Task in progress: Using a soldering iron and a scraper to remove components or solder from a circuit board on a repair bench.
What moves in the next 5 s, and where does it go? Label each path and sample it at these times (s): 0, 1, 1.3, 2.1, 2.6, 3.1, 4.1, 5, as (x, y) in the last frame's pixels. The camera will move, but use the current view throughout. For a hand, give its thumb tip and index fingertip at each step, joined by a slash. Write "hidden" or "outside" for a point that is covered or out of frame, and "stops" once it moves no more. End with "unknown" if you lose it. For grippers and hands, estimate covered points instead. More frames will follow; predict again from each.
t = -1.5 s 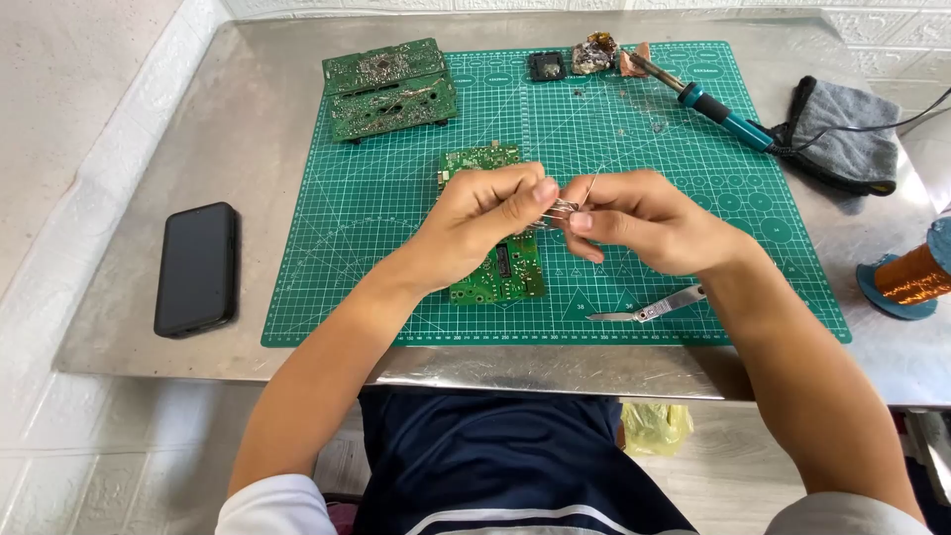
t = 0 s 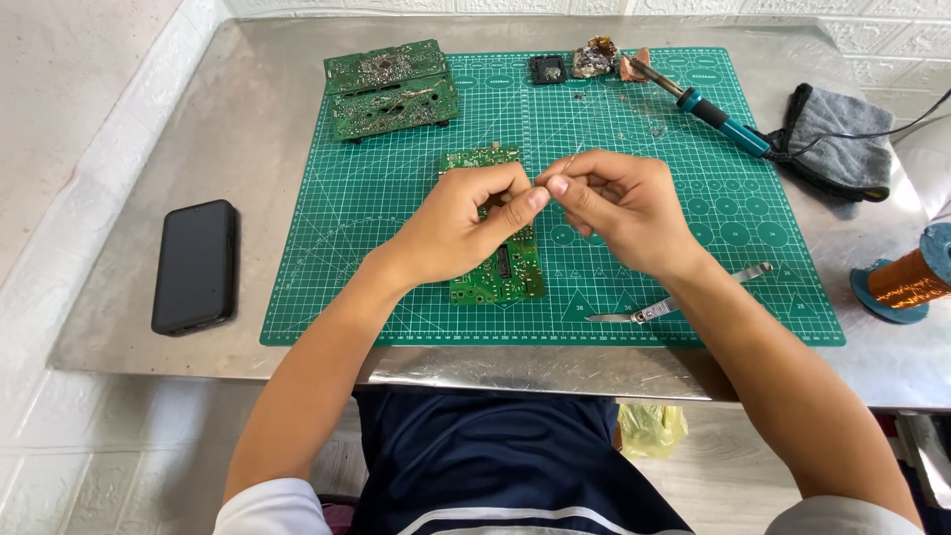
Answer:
coil of silver solder wire: (536, 187) (336, 86) (323, 101) (351, 66) (348, 68) (372, 75) (402, 81) (379, 106)
left hand: (542, 199)/(513, 227) (353, 70)/(338, 126) (340, 73)/(340, 118) (384, 121)/(366, 73) (369, 76)/(366, 90) (395, 81)/(378, 125) (425, 95)/(426, 99) (399, 105)/(415, 74)
right hand: (557, 188)/(541, 183) (707, 59)/(685, 83) (723, 48)/(702, 60) (783, 28)/(751, 32) (820, 27)/(786, 36) (788, 43)/(756, 42) (637, 124)/(625, 106) (595, 161)/(601, 154)

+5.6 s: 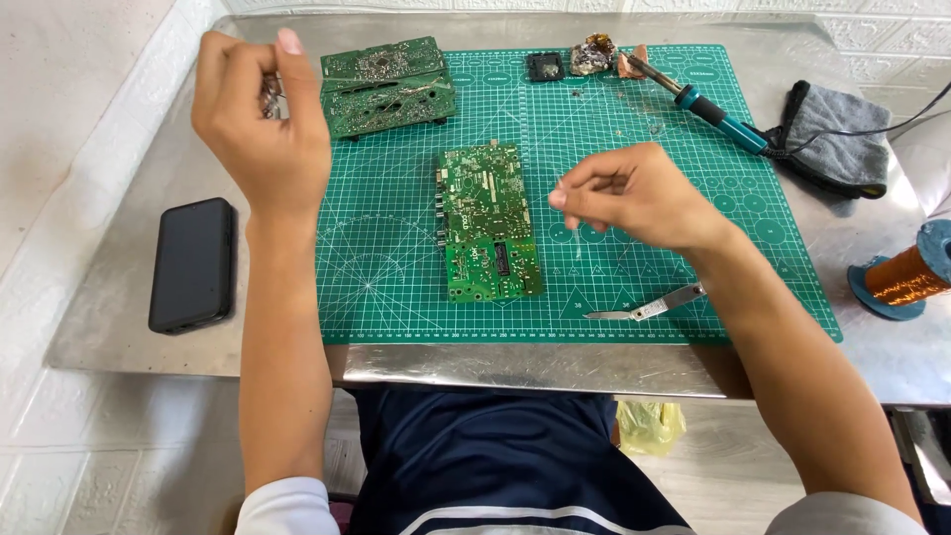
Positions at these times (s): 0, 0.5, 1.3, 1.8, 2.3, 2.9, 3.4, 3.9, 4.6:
coil of silver solder wire: (272, 95) (278, 100) (277, 101) (302, 105) (319, 215) (304, 210) (271, 211) (269, 196) (283, 194)
teal and black soldering iron: (694, 101) (694, 101) (694, 101) (694, 101) (694, 101) (695, 105) (689, 102) (647, 124) (598, 160)
left hand: (286, 38)/(292, 93) (295, 38)/(317, 90) (291, 42)/(317, 93) (330, 68)/(323, 134) (516, 208)/(517, 194) (495, 215)/(503, 214) (437, 168)/(470, 173) (448, 201)/(457, 215) (469, 201)/(468, 211)
right hand: (553, 201)/(553, 210) (534, 226)/(531, 211) (544, 263)/(531, 243) (533, 264)/(520, 247) (524, 271)/(516, 260) (727, 101)/(727, 92) (711, 123)/(722, 105) (675, 128)/(676, 112) (623, 143)/(631, 128)

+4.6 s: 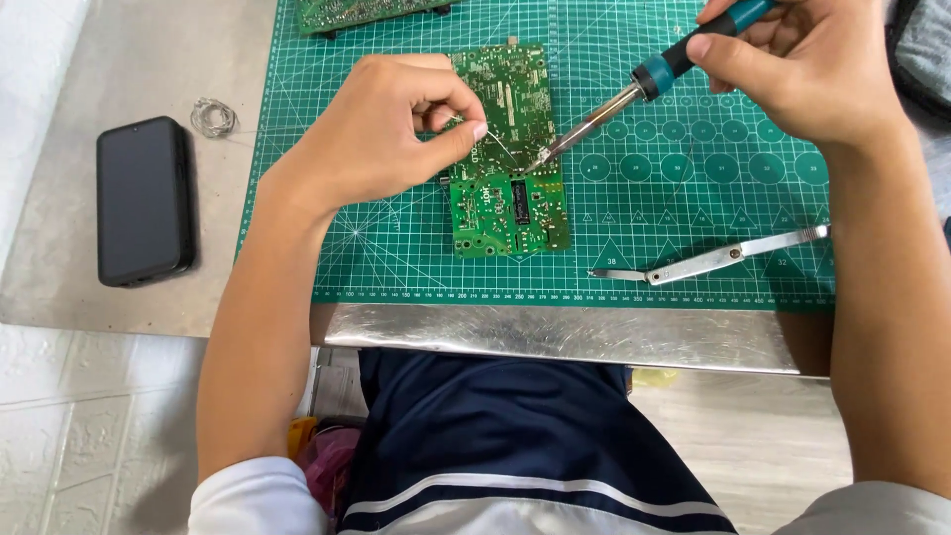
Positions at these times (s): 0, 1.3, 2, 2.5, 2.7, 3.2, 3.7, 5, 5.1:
coil of silver solder wire: (212, 117) (215, 120) (217, 122) (213, 122) (211, 121) (157, 102) stops
left hand: (479, 129)/(479, 143) (483, 133)/(481, 146) (487, 133)/(482, 145) (483, 135)/(479, 150) (483, 135)/(482, 150) (391, 69)/(385, 88) (404, 73)/(404, 87) stops

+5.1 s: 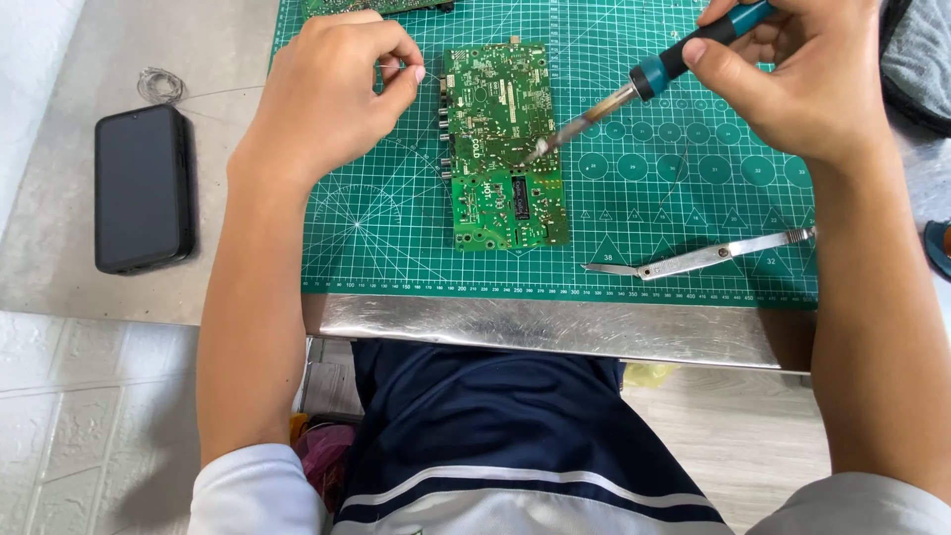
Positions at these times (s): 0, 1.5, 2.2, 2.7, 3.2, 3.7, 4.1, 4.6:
teal and black soldering iron: (658, 71) (660, 72) (662, 44) stops
right hand: (691, 39)/(709, 21) (691, 36)/(711, 26) (700, 14)/(719, 9) (688, 21)/(704, 11) (687, 27)/(700, 11) (685, 24)/(697, 13) (686, 25)/(700, 11) (688, 42)/(700, 8)

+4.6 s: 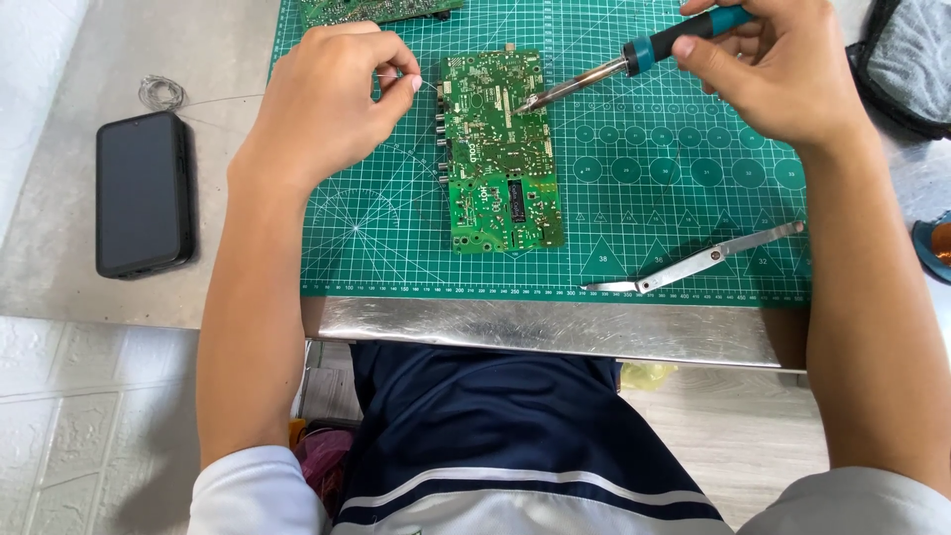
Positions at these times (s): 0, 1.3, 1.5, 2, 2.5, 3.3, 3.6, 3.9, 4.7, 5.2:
coil of silver solder wire: (162, 94) (132, 98) stops
teal and black soldering iron: (651, 51) outside outside outside outside outside outside outside outside outside
left hand: (406, 79)/(409, 88) (388, 82)/(398, 95) (388, 80)/(396, 93) stops
right hand: (678, 48)/(689, 16) outside outside outside outside outside outside outside outside outside

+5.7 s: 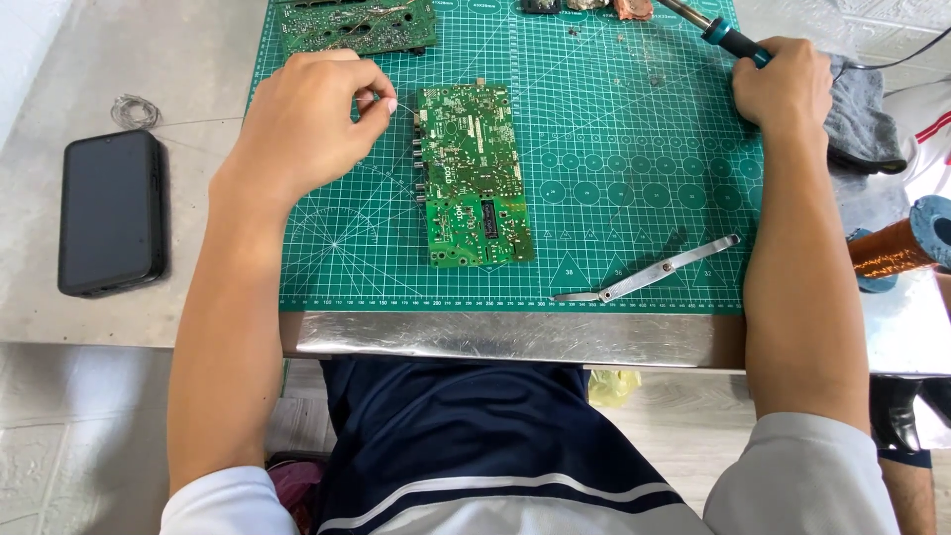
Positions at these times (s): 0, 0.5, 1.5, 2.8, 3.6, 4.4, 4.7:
coil of silver solder wire: (135, 113) (134, 112) (133, 115) (134, 117) (139, 118) (160, 119) (158, 119)
left hand: (380, 103)/(388, 110) (381, 101)/(386, 110) (374, 94)/(382, 100) (384, 96)/(390, 97) (384, 100)/(393, 103) (413, 114)/(417, 117) (416, 117)/(419, 120)
right hand: (746, 66)/(747, 53) (725, 66)/(739, 49) stops

